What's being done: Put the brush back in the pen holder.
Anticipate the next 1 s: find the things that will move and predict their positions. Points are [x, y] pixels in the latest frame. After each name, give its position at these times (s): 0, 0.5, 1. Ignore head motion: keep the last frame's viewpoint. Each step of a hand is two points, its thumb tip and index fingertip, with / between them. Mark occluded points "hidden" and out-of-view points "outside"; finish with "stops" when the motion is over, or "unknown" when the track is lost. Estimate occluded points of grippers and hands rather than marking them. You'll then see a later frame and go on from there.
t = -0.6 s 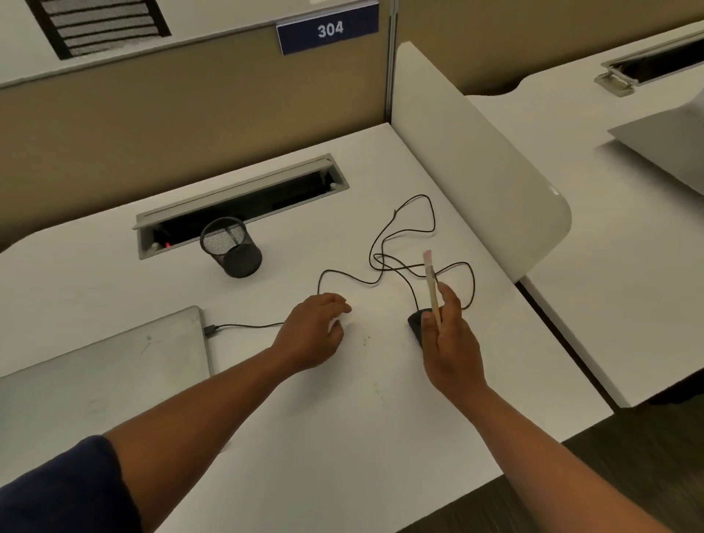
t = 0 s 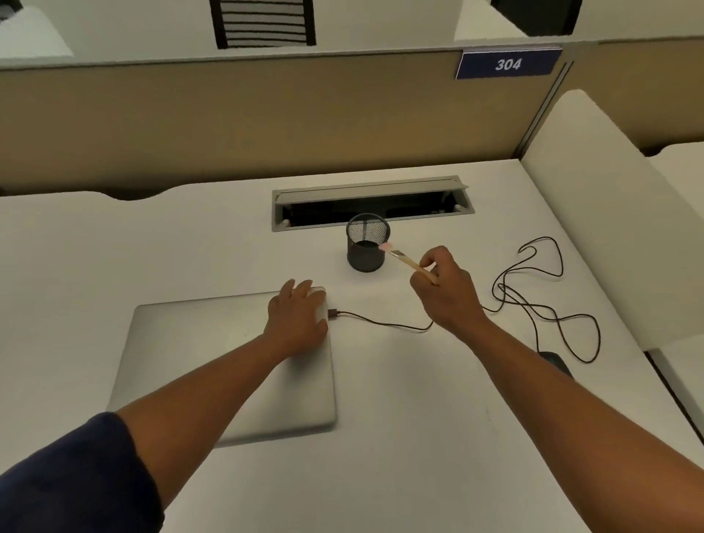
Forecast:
small wooden-handled brush: [411, 264] [387, 228] [369, 233]
left hand: [322, 320]/[321, 290] [315, 343]/[319, 300] [315, 337]/[318, 301]
right hand: [418, 271]/[421, 268] [378, 228]/[379, 226] [370, 232]/[377, 234]

